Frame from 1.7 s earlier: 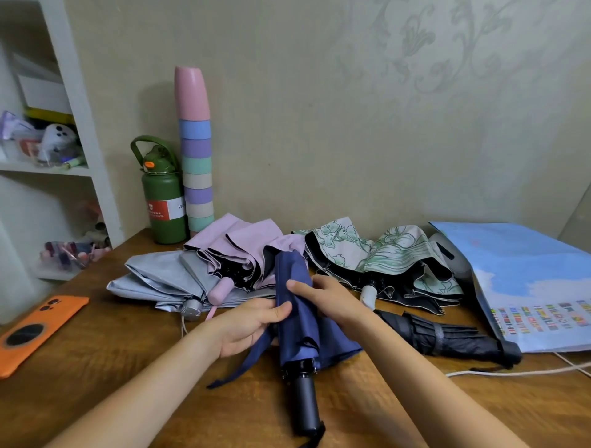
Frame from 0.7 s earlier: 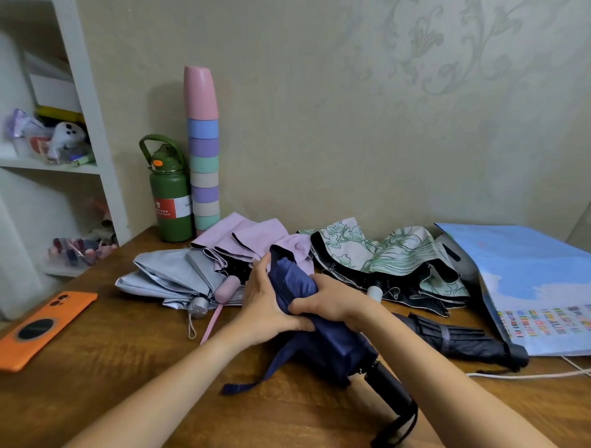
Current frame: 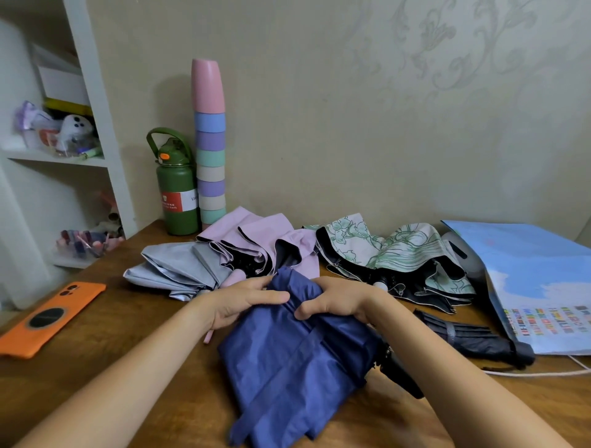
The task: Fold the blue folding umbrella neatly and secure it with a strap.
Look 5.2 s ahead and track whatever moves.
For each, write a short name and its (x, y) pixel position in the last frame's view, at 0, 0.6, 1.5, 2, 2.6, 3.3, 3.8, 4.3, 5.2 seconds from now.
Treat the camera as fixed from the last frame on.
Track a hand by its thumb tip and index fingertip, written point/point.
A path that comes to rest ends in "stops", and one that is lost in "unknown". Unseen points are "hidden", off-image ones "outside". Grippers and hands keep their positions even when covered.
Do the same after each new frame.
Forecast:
navy blue folding umbrella: (309, 342) (307, 341) (313, 343) (312, 352) (297, 371) (305, 354) (309, 332) (306, 323) (307, 331)
left hand: (287, 303)/(295, 290) (278, 325)/(290, 307) (277, 312)/(272, 311) (312, 345)/(311, 352) (233, 430)/(226, 441) (230, 381)/(224, 394) (248, 337)/(252, 345) (272, 278)/(255, 298) (284, 319)/(281, 325)
right hand: (297, 318)/(289, 306) (308, 277)/(303, 294) (305, 277)/(300, 292) (304, 281)/(301, 302) (279, 330)/(294, 321) (297, 314)/(301, 319) (314, 286)/(301, 299) (311, 282)/(303, 294) (301, 266)/(285, 289)

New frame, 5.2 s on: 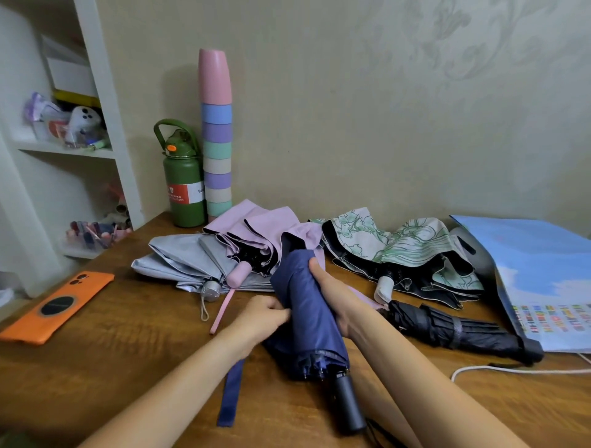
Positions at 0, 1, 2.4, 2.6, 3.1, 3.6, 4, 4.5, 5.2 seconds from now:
navy blue folding umbrella: (312, 323) (319, 333) (337, 344) (339, 344) (325, 339) (320, 336) (323, 323) (297, 280) (305, 282)
left hand: (290, 311)/(286, 317) (314, 289)/(292, 279) (323, 347)/(319, 327) (335, 315)/(324, 330) (334, 318)/(314, 316) (329, 293)/(309, 308) (317, 277)/(309, 281) (293, 256)/(283, 264) (287, 269)/(287, 264)
right hand: (307, 259)/(290, 281) (317, 264)/(296, 280) (314, 293)/(328, 300) (317, 294)/(324, 303) (314, 285)/(322, 296) (311, 275)/(317, 285) (300, 259)/(305, 279) (294, 299)/(307, 269) (324, 295)/(317, 279)

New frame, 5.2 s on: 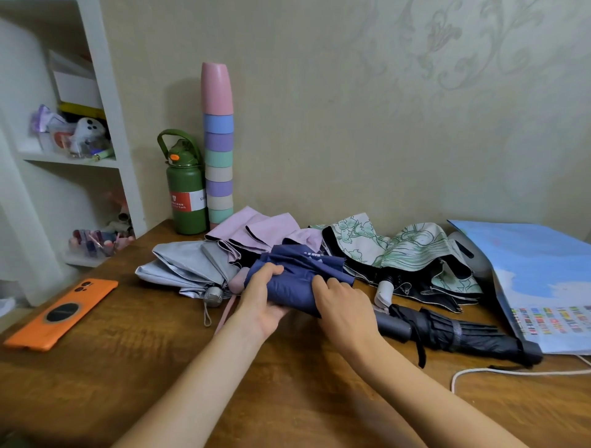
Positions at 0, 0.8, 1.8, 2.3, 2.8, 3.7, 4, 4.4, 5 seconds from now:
navy blue folding umbrella: (307, 286) (298, 322) (304, 307) (297, 312) (309, 308) stops
left hand: (289, 273)/(289, 269) (272, 261)/(273, 269) (285, 330)/(283, 315) (293, 336)/(284, 317) (277, 316)/(284, 299) (285, 324)/(290, 303) (287, 325)/(278, 316) (288, 337)/(278, 323) (279, 335)/(272, 323)
right hand: (325, 299)/(318, 283) (325, 334)/(311, 313) (331, 303)/(317, 286) (290, 344)/(295, 297) (322, 322)/(315, 303) (314, 325)/(312, 305) (309, 322)/(311, 288) (314, 309)/(314, 300) (316, 306)/(315, 295)

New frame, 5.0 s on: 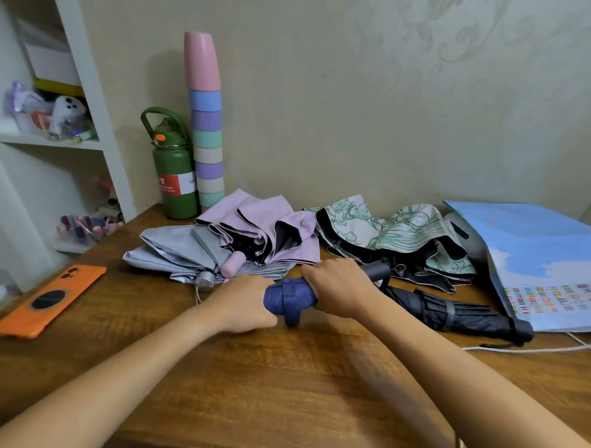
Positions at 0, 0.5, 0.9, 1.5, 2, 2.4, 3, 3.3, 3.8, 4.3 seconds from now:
navy blue folding umbrella: (299, 294) (304, 292) (304, 297) (304, 303) (303, 309) (306, 303) (292, 287) (292, 297) (290, 269) (287, 257)
left hand: (272, 318)/(264, 306) (270, 301)/(274, 287) (268, 302)/(274, 288) (262, 311)/(268, 292) (265, 310)/(268, 292) (255, 312)/(264, 295) (264, 310)/(256, 301) (267, 299)/(267, 289) (265, 287)/(256, 287) (268, 283)/(253, 284)
right hand: (309, 289)/(308, 278) (314, 305)/(315, 279) (309, 311)/(309, 281) (293, 250)/(299, 279) (301, 308)/(286, 313) (293, 267)/(291, 266) (318, 294)/(306, 281) (293, 300)/(297, 282) (299, 276)/(314, 291) (292, 272)/(293, 294)

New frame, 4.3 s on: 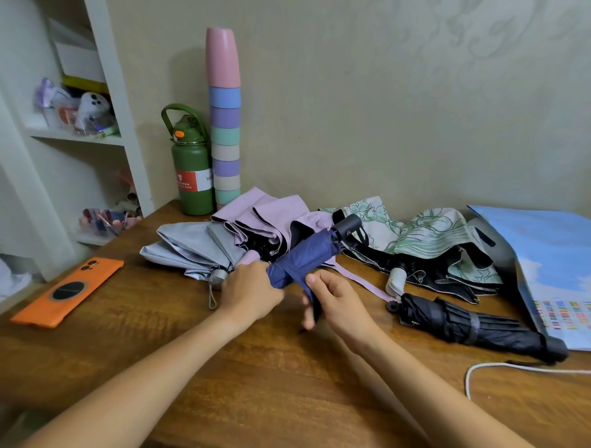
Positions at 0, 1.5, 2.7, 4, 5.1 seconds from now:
navy blue folding umbrella: (303, 259) (327, 260) (316, 269) (319, 282) (319, 280)
left hand: (282, 284)/(267, 284) (318, 285)/(306, 283) (323, 287)/(309, 279) (321, 290)/(321, 290) (303, 280)/(311, 290)
right hand: (307, 274)/(307, 297) (320, 270)/(320, 289) (333, 267)/(332, 290) (330, 269)/(327, 282) (318, 280)/(321, 284)

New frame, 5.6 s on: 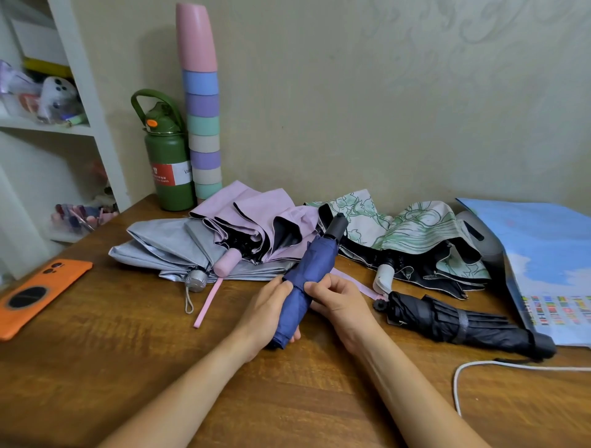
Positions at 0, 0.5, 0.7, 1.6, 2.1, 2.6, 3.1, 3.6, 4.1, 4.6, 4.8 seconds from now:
navy blue folding umbrella: (306, 282) (306, 279) (305, 281) (312, 288) (314, 279) (316, 275) (322, 278) (321, 285) (317, 275) (309, 285) (320, 290)
left hand: (288, 281)/(295, 292) (299, 281)/(302, 289) (301, 283)/(303, 286) (317, 312)/(297, 286) (298, 308)/(282, 282) (311, 299)/(288, 297) (317, 314)/(302, 286) (296, 310)/(294, 280) (278, 295)/(282, 261) (270, 296)/(287, 262) (286, 298)/(298, 266)
right hand: (302, 284)/(317, 295) (299, 288)/(318, 281) (303, 290)/(317, 270) (321, 269)/(318, 267) (327, 264)/(325, 264) (324, 263)/(327, 258) (330, 260)/(334, 256) (348, 255)/(335, 262) (360, 250)/(396, 226) (309, 261)/(320, 277) (317, 264)/(331, 281)

